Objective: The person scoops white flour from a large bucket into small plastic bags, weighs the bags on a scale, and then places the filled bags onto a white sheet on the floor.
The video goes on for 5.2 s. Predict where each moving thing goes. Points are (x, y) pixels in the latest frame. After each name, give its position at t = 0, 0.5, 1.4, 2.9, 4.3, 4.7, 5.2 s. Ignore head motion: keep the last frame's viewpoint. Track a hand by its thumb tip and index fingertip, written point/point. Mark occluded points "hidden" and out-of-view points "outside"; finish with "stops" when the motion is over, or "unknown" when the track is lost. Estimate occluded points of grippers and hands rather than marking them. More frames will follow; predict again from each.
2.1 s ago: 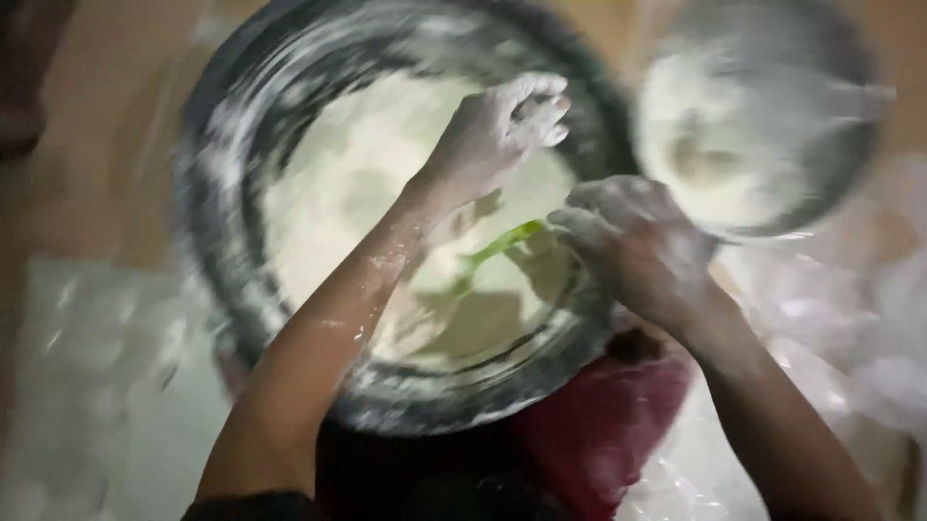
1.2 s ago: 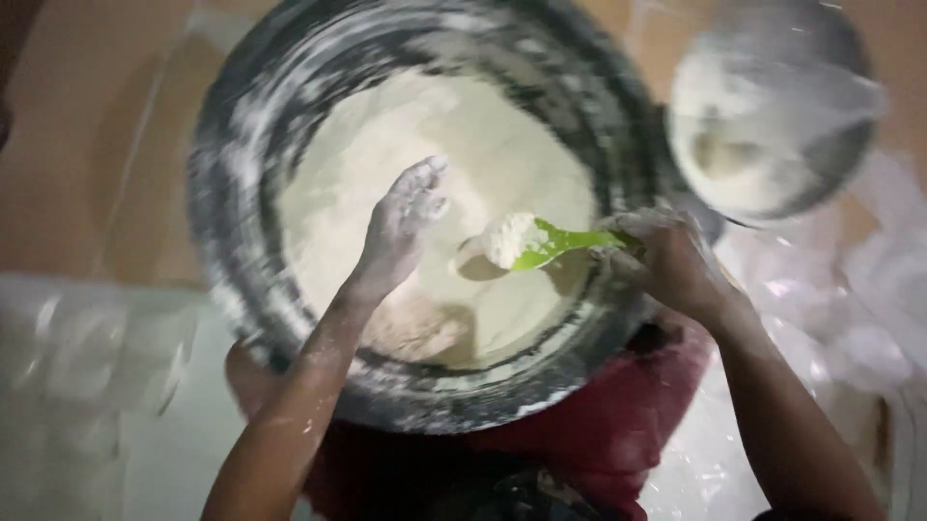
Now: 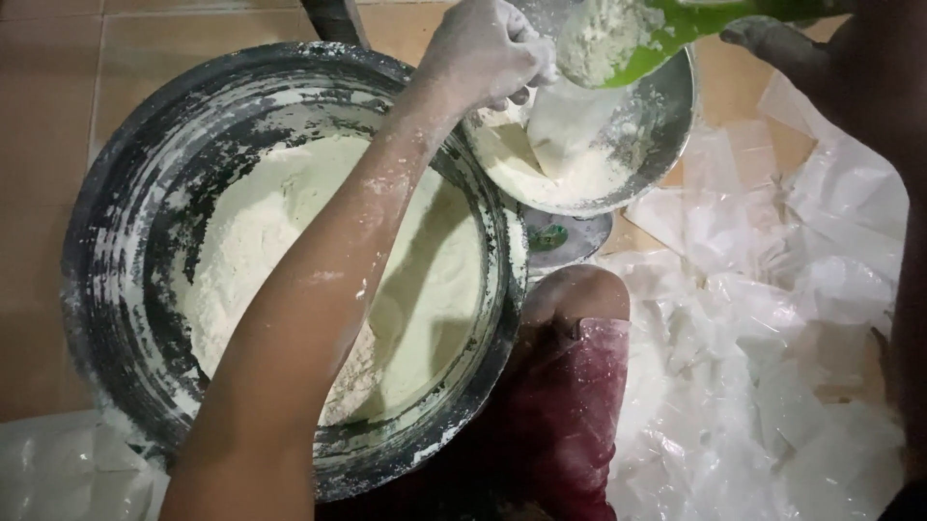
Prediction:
green plastic scoop: (669, 23) (546, 151) (424, 279) stops
small clear plastic bag: (577, 116) (569, 110) (531, 131) outside hidden hidden hidden
left hand: (533, 72)/(527, 79) (529, 59)/(530, 79) (508, 82)/(520, 65) outside outside (694, 399)/(707, 376) (722, 377)/(726, 351)

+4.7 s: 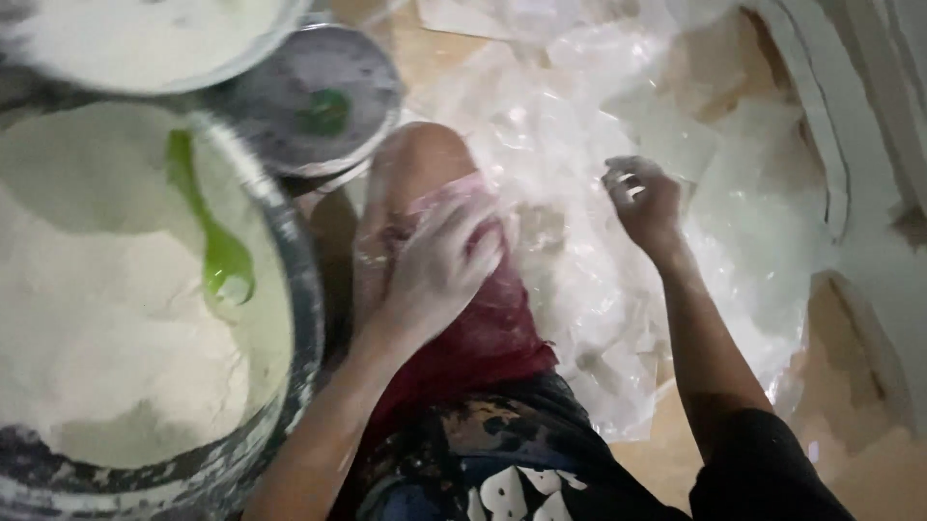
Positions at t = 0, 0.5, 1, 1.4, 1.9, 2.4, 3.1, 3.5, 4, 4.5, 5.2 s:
green plastic scoop: (210, 232) (210, 232) (210, 232) (210, 232) (210, 232) (210, 232) (264, 272) (192, 297) (178, 381) (168, 344) (130, 359)
small clear plastic bag: hidden (569, 222) (510, 217) (257, 326) (39, 482) (95, 428) outside outside (18, 415) (103, 405) (91, 400)
left hand: (502, 241)/(505, 213) (552, 204)/(552, 177) (437, 205)/(462, 156) (239, 380)/(229, 354) (41, 493)/(20, 494) (54, 464)/(55, 472) outside outside outside (74, 402)/(82, 382) (69, 402)/(83, 388)
right hand: (596, 182)/(605, 168) (595, 212)/(595, 207) (552, 165)/(546, 163) (240, 262)/(270, 256) (86, 461)/(90, 434) (138, 401)/(152, 373) (246, 234)/(243, 224) (203, 280)/(231, 255) (189, 385)/(194, 369) (187, 365)/(207, 327) (137, 378)/(151, 354)

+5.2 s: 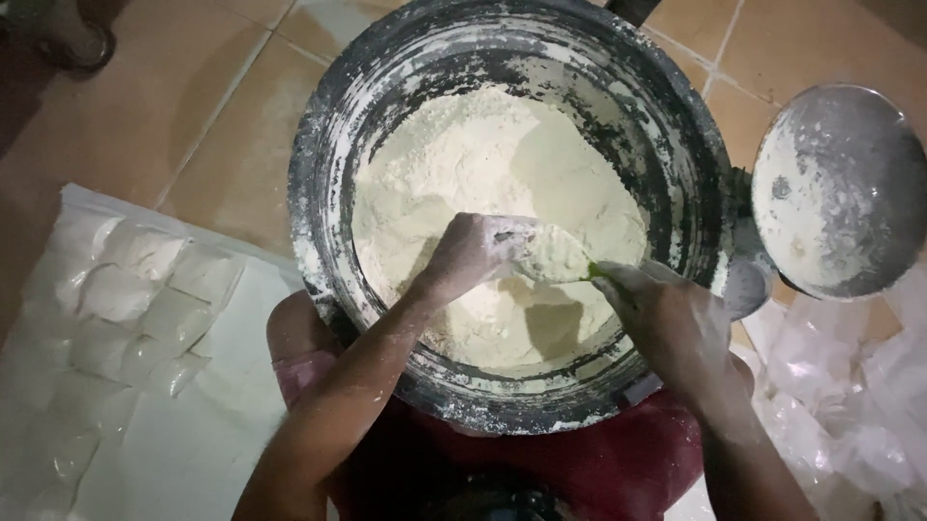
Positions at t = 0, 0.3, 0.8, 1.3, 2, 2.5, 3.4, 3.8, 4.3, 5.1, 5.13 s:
green plastic scoop: (579, 265) (584, 250) (591, 226) (496, 309) (567, 236) (563, 246) (557, 259) stops
small clear plastic bag: (519, 253) (516, 262) (522, 236) (518, 226) (500, 235) (479, 244) (506, 230) (621, 179) (826, 172) (873, 182) (873, 182)
left hand: (518, 244)/(520, 243) (519, 242)/(502, 260) (518, 232)/(503, 234) (505, 219)/(505, 223) (492, 220)/(496, 214) (479, 211)/(479, 229) (500, 212)/(495, 210) (686, 116)/(649, 132) outside (766, 120)/(759, 107) (719, 133)/(711, 115)
right hand: (604, 286)/(601, 278) (553, 253)/(559, 271) (634, 233)/(637, 250) (507, 318)/(516, 322) (589, 254)/(588, 246) (493, 208)/(500, 225) (548, 231)/(546, 237) (754, 199)/(767, 217) outside (700, 243)/(700, 236) (674, 254)/(677, 246)

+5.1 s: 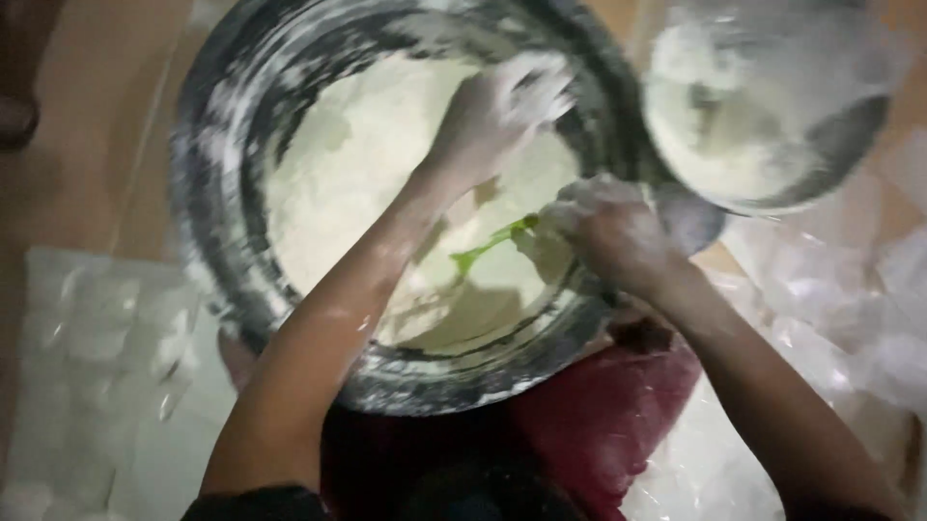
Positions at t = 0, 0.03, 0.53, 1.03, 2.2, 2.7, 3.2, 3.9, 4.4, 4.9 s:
green plastic scoop: (490, 246) (490, 246) (475, 268) (492, 241) hidden hidden (504, 228) (519, 231) stops
small clear plastic bag: (760, 94) (760, 94) (760, 94) (760, 94) (748, 92) (770, 79) (768, 68) (741, 72) (492, 106) (280, 388)
left hand: (558, 93)/(560, 77) (522, 116)/(521, 96) (373, 212)/(372, 189) (397, 206)/(390, 178) outside/(809, 4) outside outside outside (438, 150)/(470, 122) (261, 329)/(255, 335)
right hand: (568, 217)/(568, 210) (553, 232)/(555, 222) (490, 251)/(490, 238) (545, 249)/(544, 225) unknown

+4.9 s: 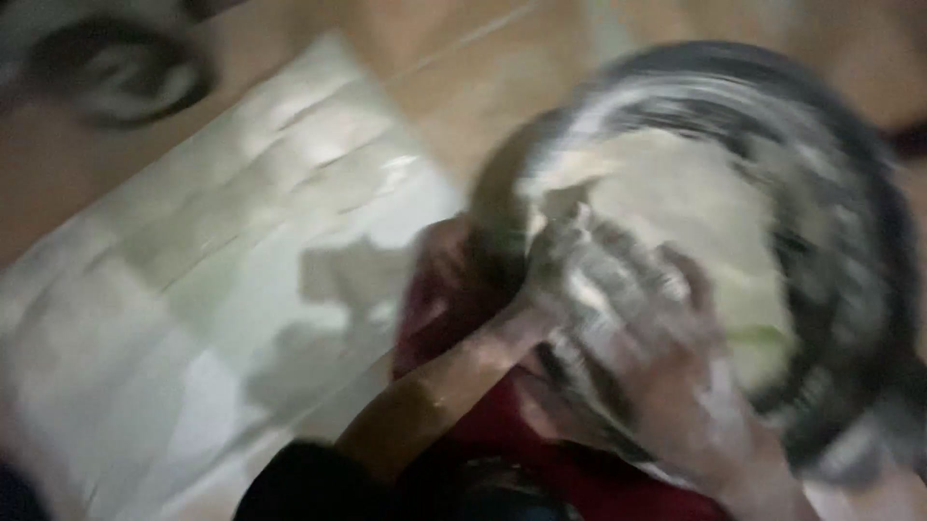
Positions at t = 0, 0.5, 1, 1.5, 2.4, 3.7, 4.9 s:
small clear plastic bag: (594, 275) (340, 317) (300, 268) hidden hidden hidden (304, 227)
small clear plastic bag: hidden hidden hidden hidden outside (839, 467) (672, 240)
left hand: (550, 218)/(568, 221) (332, 319)/(327, 274) (306, 275)/(286, 275) (359, 251)/(386, 251) outside (818, 438)/(807, 413) (663, 201)/(655, 196)
right hand: (562, 373)/(563, 289) (383, 319)/(358, 297) (388, 361)/(383, 334) (508, 427)/(499, 401) outside (922, 446)/outside (715, 272)/(714, 274)

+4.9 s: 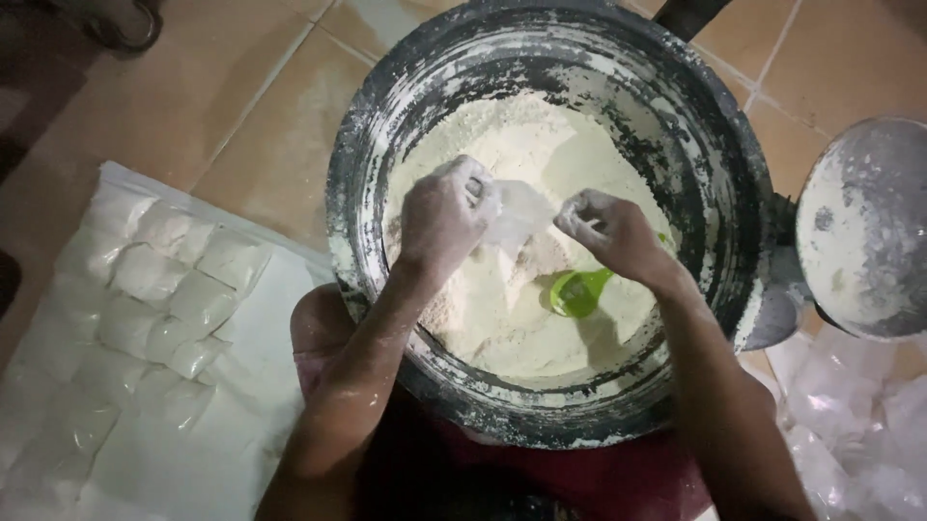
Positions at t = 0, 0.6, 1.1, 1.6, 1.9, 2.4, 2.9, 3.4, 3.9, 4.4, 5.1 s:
green plastic scoop: (597, 281) (569, 279) (543, 246) (625, 275) (594, 261) (623, 255) (656, 249) (556, 294) (587, 261) (586, 273) (585, 286)
small clear plastic bag: (514, 217) (463, 204) (479, 200) (535, 214) (547, 238) (516, 257) (537, 242) (541, 244) (518, 252) (515, 248) (533, 264)
left hand: (487, 190)/(480, 187) (466, 190)/(461, 185) (491, 198)/(488, 183) (536, 198)/(533, 206) (545, 230)/(542, 225) (522, 245)/(523, 247) (517, 232)/(516, 222) (521, 238)/(518, 235) (517, 241)/(516, 240) (509, 243)/(515, 236) (526, 239)/(524, 229)
right hand: (566, 221)/(569, 220) (613, 271)/(617, 269) (545, 247)/(553, 245) (647, 306)/(672, 321) (610, 278)/(617, 281) (542, 241)/(547, 252) (682, 236)/(702, 257) (568, 303)/(588, 299) (619, 280)/(617, 274) (553, 233)/(564, 247) (561, 273)/(558, 269)

